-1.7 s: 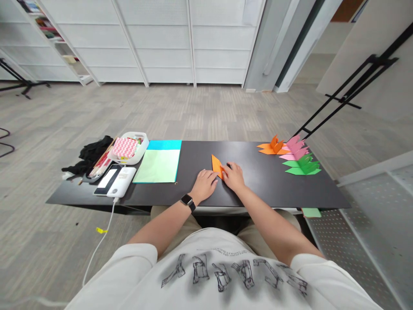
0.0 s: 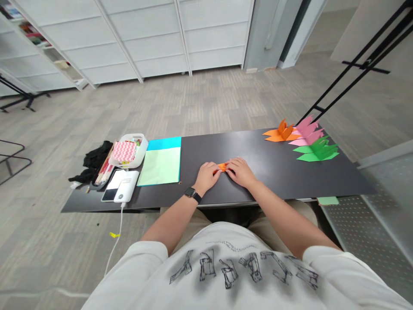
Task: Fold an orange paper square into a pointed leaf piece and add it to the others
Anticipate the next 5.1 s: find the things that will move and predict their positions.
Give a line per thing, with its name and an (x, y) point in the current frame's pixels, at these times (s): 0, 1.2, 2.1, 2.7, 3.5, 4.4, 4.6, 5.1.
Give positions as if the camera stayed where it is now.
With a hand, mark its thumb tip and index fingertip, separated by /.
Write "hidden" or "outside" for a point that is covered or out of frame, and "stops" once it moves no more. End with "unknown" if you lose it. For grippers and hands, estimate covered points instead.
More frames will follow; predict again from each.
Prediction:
left hand: (221, 171)/(221, 173) (218, 171)/(222, 171) (221, 180)/(224, 173) (209, 180)/(213, 177) (220, 173)/(221, 171) (222, 176)/(222, 176) (222, 174)/(222, 175) (222, 171)/(223, 170)

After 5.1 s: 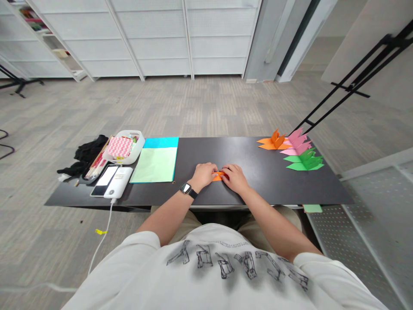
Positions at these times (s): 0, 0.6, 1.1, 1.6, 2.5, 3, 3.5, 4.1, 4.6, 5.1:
folded orange paper: (218, 176) (219, 177) (222, 173) (215, 153) (214, 164) (216, 172) (213, 166) (215, 171) (216, 181) (217, 173)
left hand: (216, 174)/(216, 173) (216, 174)/(216, 174) (218, 174)/(218, 174) (212, 156)/(210, 158) (214, 167)/(217, 162) (218, 173)/(219, 172) (217, 168)/(215, 170) (220, 170)/(217, 171) (212, 153)/(208, 157) (222, 177)/(220, 175)
right hand: (222, 176)/(219, 172) (223, 176)/(222, 174) (225, 174)/(223, 170) (224, 167)/(226, 158) (221, 170)/(217, 168) (222, 171)/(221, 169) (218, 171)/(219, 172) (213, 177)/(218, 180) (213, 186)/(219, 191) (214, 178)/(217, 183)

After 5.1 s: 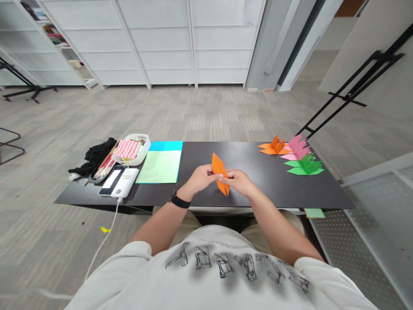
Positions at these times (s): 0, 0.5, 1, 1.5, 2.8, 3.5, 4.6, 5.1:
folded orange paper: (220, 174) (217, 161) (221, 176) (220, 178) stops
left hand: (225, 177)/(223, 177) (214, 161)/(219, 160) (216, 180)/(221, 177) (215, 183)/(220, 180) (218, 180)/(220, 180) (219, 178)/(218, 178) (216, 176)/(219, 173) (217, 176)/(219, 174)
right hand: (217, 179)/(220, 184) (233, 173)/(232, 167) (227, 182)/(221, 178) (226, 181)/(221, 176) (225, 180)/(221, 178) (224, 178)/(221, 177) (222, 175)/(220, 170) (222, 175)/(219, 171)

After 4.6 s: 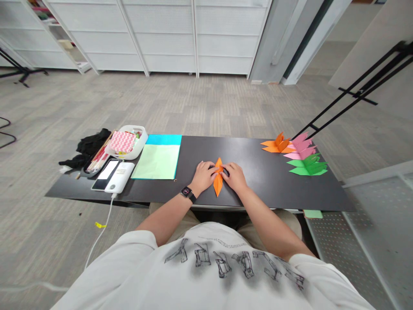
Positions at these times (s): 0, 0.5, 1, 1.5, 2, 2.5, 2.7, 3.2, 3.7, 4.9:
folded orange paper: (218, 176) (218, 176) (218, 176) (218, 176) (217, 176) (220, 176) (221, 176) (219, 157) (223, 165) (229, 169)
left hand: (216, 174)/(219, 170) (217, 173)/(219, 171) (217, 174)/(218, 173) (215, 175)/(217, 175) (215, 175)/(218, 174) (219, 176)/(219, 175) (221, 175)/(218, 175) (213, 158)/(213, 160) (224, 167)/(220, 167) (221, 172)/(220, 171)
right hand: (222, 173)/(220, 167) (222, 172)/(219, 169) (221, 172)/(220, 169) (222, 174)/(220, 168) (224, 173)/(219, 171) (221, 174)/(220, 174) (222, 174)/(221, 174) (225, 169)/(225, 160) (224, 167)/(225, 169) (224, 173)/(222, 171)

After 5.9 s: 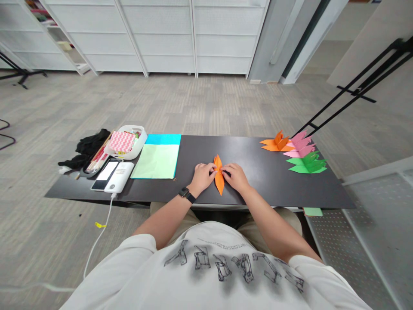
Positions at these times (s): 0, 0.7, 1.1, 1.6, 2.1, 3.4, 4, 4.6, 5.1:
left hand: (215, 172)/(216, 170) (213, 182)/(218, 174) (213, 175)/(216, 175) (216, 177)/(215, 179) (215, 174)/(214, 175) (216, 175)/(219, 171) (216, 175)/(219, 171) (216, 175)/(217, 166) (216, 176)/(215, 164)

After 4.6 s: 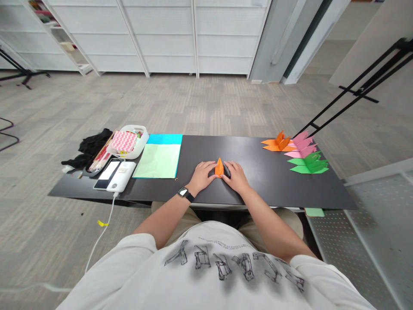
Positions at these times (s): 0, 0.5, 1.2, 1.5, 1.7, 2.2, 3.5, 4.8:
folded orange paper: (219, 169) (220, 169) (219, 168) (219, 173) (219, 173) (218, 174) (217, 174) (216, 180)
left hand: (217, 175)/(219, 166) (217, 175)/(216, 164) (210, 174)/(217, 164) (216, 175)/(218, 169) (216, 176)/(218, 171) (219, 177)/(220, 168) (217, 173)/(216, 173) (218, 176)/(216, 176)
right hand: (222, 175)/(222, 164) (222, 176)/(222, 168) (226, 175)/(223, 173) (229, 176)/(223, 172) (224, 176)/(222, 169) (222, 177)/(218, 172) (227, 171)/(222, 167) (223, 169)/(221, 166)

